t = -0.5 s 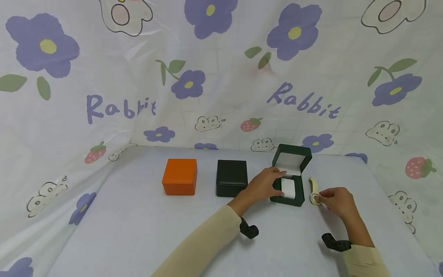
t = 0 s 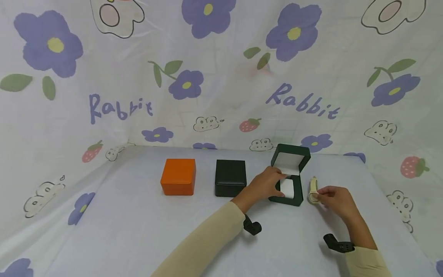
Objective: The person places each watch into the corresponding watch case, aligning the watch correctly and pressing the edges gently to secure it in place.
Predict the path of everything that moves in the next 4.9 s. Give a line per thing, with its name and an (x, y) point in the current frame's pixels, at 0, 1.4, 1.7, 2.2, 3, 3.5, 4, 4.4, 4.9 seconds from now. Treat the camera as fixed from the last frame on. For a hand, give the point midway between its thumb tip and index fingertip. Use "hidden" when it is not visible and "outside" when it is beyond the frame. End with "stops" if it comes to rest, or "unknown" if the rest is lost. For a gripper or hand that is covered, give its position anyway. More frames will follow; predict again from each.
cream-strap gold watch: (314, 195) (309, 190) (306, 186) (292, 185) (278, 186) (272, 181) (267, 179) (263, 179) (264, 182)
white watch cushion: (287, 188) (289, 186) (286, 183) (281, 184) (270, 185) (266, 181) (261, 178) stops
left hand: (283, 182) (286, 180) (282, 176) (278, 177) (266, 178) (262, 175) (258, 172) stops
right hand: (310, 190) (306, 181) (303, 177) (292, 175) (279, 174) (274, 169) (270, 169) (269, 167) (266, 175)

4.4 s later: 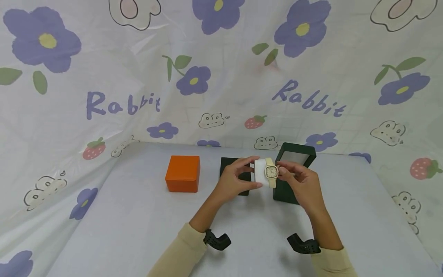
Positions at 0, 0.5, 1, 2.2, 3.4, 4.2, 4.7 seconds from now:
right hand: (275, 164) (272, 172) (271, 173) (269, 173) (264, 170) (265, 171) (270, 167)

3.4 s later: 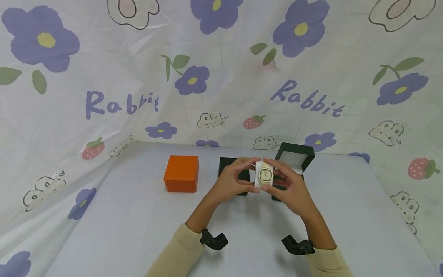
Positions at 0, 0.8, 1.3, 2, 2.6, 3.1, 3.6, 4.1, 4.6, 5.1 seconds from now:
cream-strap gold watch: (266, 175) (266, 175) (264, 174) (264, 176) (267, 174) (276, 173) (285, 174) (289, 173) (293, 176) (293, 180)
white watch cushion: (264, 175) (264, 175) (263, 175) (264, 177) (266, 176) (274, 175) (283, 176) (288, 176) (291, 179) (292, 182)
left hand: (260, 171) (260, 172) (259, 170) (260, 172) (262, 171) (268, 170) (276, 170) (280, 170) (283, 172) (285, 176)
right hand: (263, 170) (263, 170) (268, 167) (266, 174) (268, 172) (276, 172) (283, 171) (288, 171) (290, 174) (292, 177)

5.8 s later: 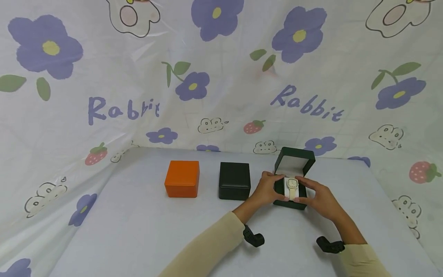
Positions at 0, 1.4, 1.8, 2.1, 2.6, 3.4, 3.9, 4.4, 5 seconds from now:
right hand: (291, 184) (292, 183) (303, 174) (313, 153) (302, 147) (297, 148) (297, 153) (296, 161) (295, 174)

